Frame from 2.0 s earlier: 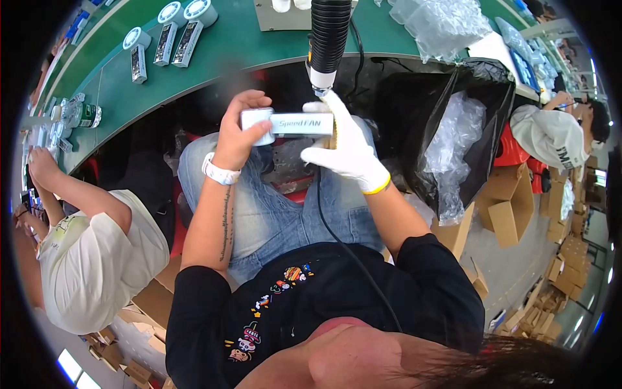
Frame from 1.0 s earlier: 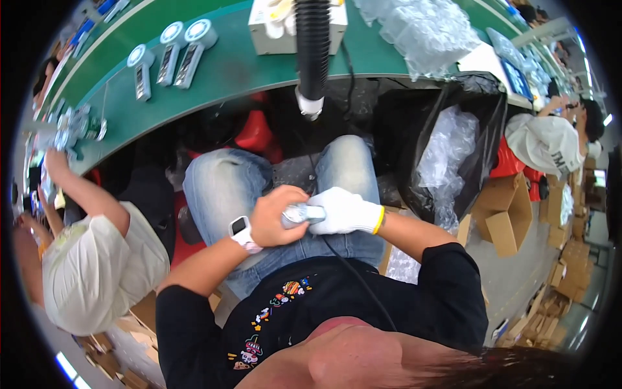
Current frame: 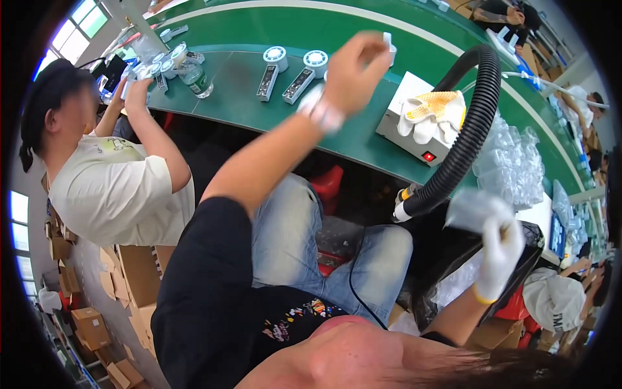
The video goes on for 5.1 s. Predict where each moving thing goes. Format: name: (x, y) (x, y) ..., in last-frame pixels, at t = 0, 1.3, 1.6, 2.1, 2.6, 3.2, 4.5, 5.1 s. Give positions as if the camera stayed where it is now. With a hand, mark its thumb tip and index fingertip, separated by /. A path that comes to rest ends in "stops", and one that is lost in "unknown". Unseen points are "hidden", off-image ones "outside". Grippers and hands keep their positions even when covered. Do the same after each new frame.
light blue handheld fan: (335, 113) (335, 113) (335, 113) (329, 129) (366, 230) (362, 227) (350, 50) (401, 59)
clear plastic cover: (473, 211) (374, 206) (376, 209) (365, 224) (358, 249) hidden hidden hidden
left hand: (388, 57)/(386, 47) (361, 185)/(363, 185) (339, 187)/(339, 182) (317, 126)/(325, 122) (363, 232)/(363, 201) (353, 195)/(355, 172) (339, 43)/(338, 38) (358, 153)/(369, 149)
right hand: (488, 220)/(489, 218) (389, 258)/(415, 246) (357, 215)/(373, 193) (354, 244)/(369, 210) (343, 256)/(368, 228) (386, 230)/(363, 218) (486, 116)/(493, 114) (449, 237)/(458, 221)

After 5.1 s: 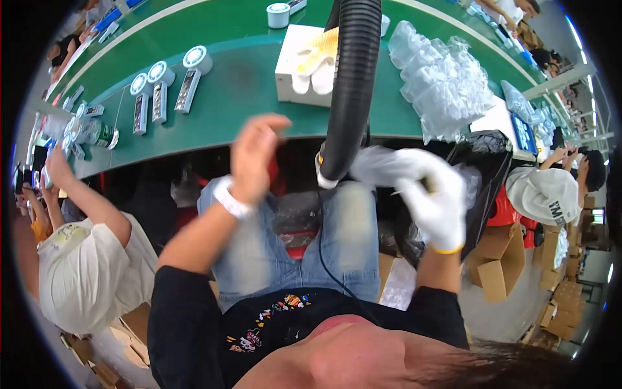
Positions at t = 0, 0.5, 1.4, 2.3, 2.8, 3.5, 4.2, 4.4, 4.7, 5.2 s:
light blue handheld fan: (191, 79) (191, 79) (192, 69) (253, 175) (279, 185) (292, 197) (310, 250) (215, 134) outside (268, 20)
clear plastic cover: (381, 166) (312, 199) (310, 184) (305, 198) (306, 210) (314, 227) (322, 243) hidden hidden hidden
left hand: (267, 129)/(281, 119) (309, 186)/(306, 163) (207, 79)/(188, 74) (273, 171)/(265, 154) (289, 190)/(276, 163) (268, 182)/(265, 158) (306, 251)/(302, 239) (188, 155)/(176, 131) (237, 6)/outside (280, 159)/(293, 152)
right hand: (401, 180)/(405, 160) (312, 208)/(314, 183) (307, 200)/(310, 168) (299, 217)/(308, 185) (291, 212)/(305, 184) (320, 205)/(313, 180) (317, 263)/(320, 244) (397, 114)/(408, 98) (398, 9)/(408, 10) (361, 188)/(369, 159)

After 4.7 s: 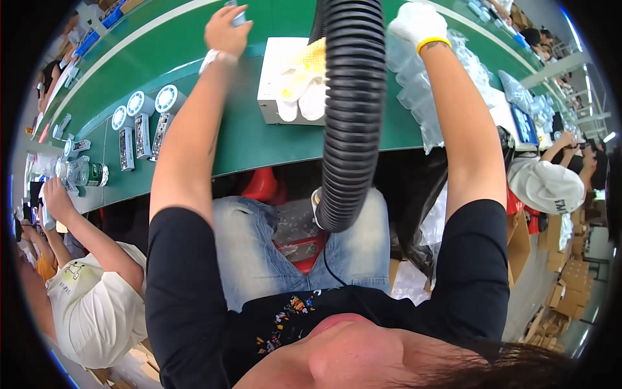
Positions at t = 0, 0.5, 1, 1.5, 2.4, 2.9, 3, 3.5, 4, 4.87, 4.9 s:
light blue handheld fan: (235, 14) (267, 38) hidden hidden hidden hidden hidden hidden hidden hidden hidden
light blue handheld fan: (164, 122) (164, 122) (164, 122) (164, 122) (297, 186) (306, 208) (299, 204) (310, 249) (297, 238) (259, 30) (259, 30)
clear plastic cover: hidden (353, 206) (319, 220) (325, 221) (328, 214) hidden hidden hidden (314, 229) hidden hidden
clear plastic cover: hidden hidden hidden hidden hidden hidden hidden hidden hidden (393, 186) (374, 197)
left hand: (236, 20)/(231, 8) (287, 180)/(300, 171) (322, 217)/(324, 207) (300, 191)/(306, 190) (302, 178)/(297, 160) (289, 184)/(283, 163) (278, 181)/(272, 160) (305, 240)/(302, 223) (280, 234)/(271, 214) (279, 159)/(292, 152) (285, 179)/(301, 171)
right hand: (400, 17)/(410, 18) (367, 208)/(375, 180) (317, 224)/(324, 199) (320, 220)/(335, 193) (323, 227)/(330, 192) (351, 183)/(327, 178) (352, 183)/(321, 181) (327, 255)/(319, 226) (331, 247)/(332, 221) (402, 195)/(404, 177) (385, 209)/(388, 189)

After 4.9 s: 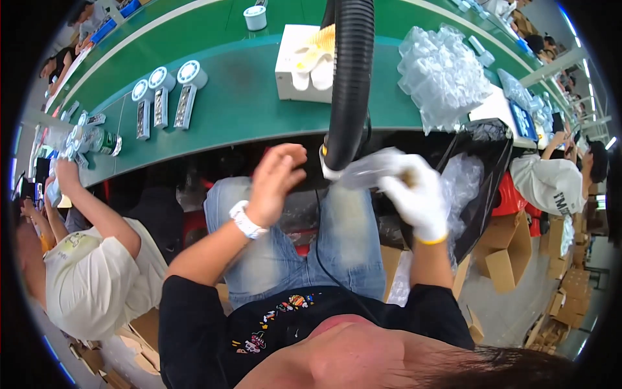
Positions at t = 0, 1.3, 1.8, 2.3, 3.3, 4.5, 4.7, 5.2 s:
light blue handheld fan: (187, 94) (188, 84) (284, 154) (307, 180) (307, 256) (250, 32) hidden hidden
clear plastic cover: (371, 169) (314, 171) (314, 191) (316, 210) (321, 254) hidden hidden hidden
clear plastic cover: hidden hidden hidden hidden hidden (330, 187) (304, 179) (322, 192)
left hand: (283, 155)/(297, 148) (198, 86)/(178, 71) (295, 156)/(274, 132) (303, 174)/(282, 141) (313, 265)/(306, 244) (276, 160)/(293, 153) (283, 162)/(304, 151) (325, 185)/(319, 169)
right hand: (383, 181)/(385, 161) (307, 188)/(304, 163) (310, 212)/(313, 176) (306, 201)/(318, 172) (323, 261)/(315, 240) (339, 191)/(347, 159) (294, 199)/(299, 168) (326, 204)/(330, 179)

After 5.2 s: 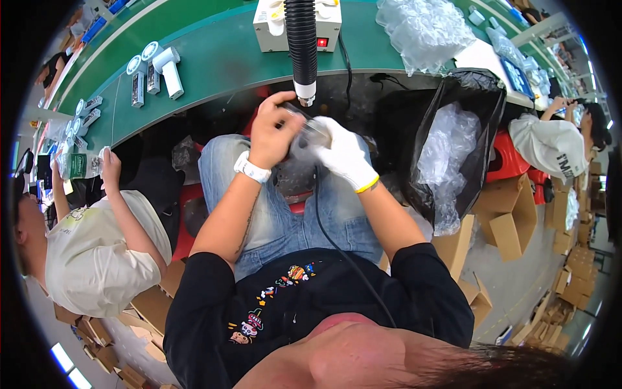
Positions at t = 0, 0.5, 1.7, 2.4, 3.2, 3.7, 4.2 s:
light blue handheld fan: (170, 73) (170, 73) (282, 131) (294, 172) (301, 183) (307, 189) hidden
clear plastic cover: (307, 136) (303, 112) hidden (312, 172) (319, 187) (322, 197) hidden
left hand: (308, 126)/(301, 112) (247, 107)/(232, 98) (268, 108)/(261, 97) (295, 185)/(291, 166) (296, 200)/(291, 179) (300, 205)/(297, 187) outside
right hand: (314, 150)/(316, 127) (287, 124)/(292, 95) (315, 114)/(297, 110) (313, 194)/(305, 178) (331, 204)/(322, 190) (316, 212)/(314, 194) (380, 6)/outside

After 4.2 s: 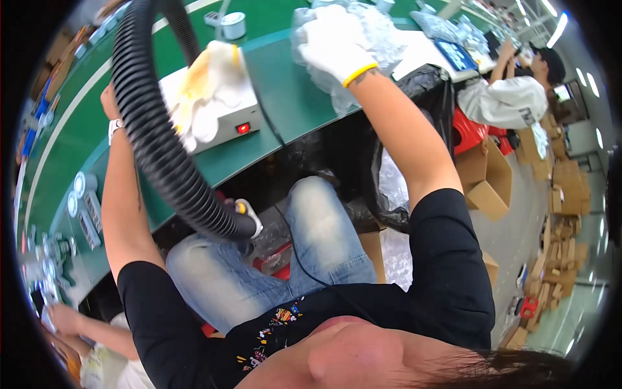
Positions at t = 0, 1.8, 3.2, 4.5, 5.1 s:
light blue handheld fan: hidden (121, 170) (247, 245) (135, 79) (143, 108)
left hand: (121, 82)/(120, 75) (229, 206)/(225, 203) (208, 218)/(215, 205) (146, 78)/(128, 77) (223, 207)/(234, 187)
right hand: (310, 48)/(309, 35) (251, 214)/(244, 176) (283, 235)/(258, 228) (314, 6)/(326, 7) (250, 223)/(245, 189)

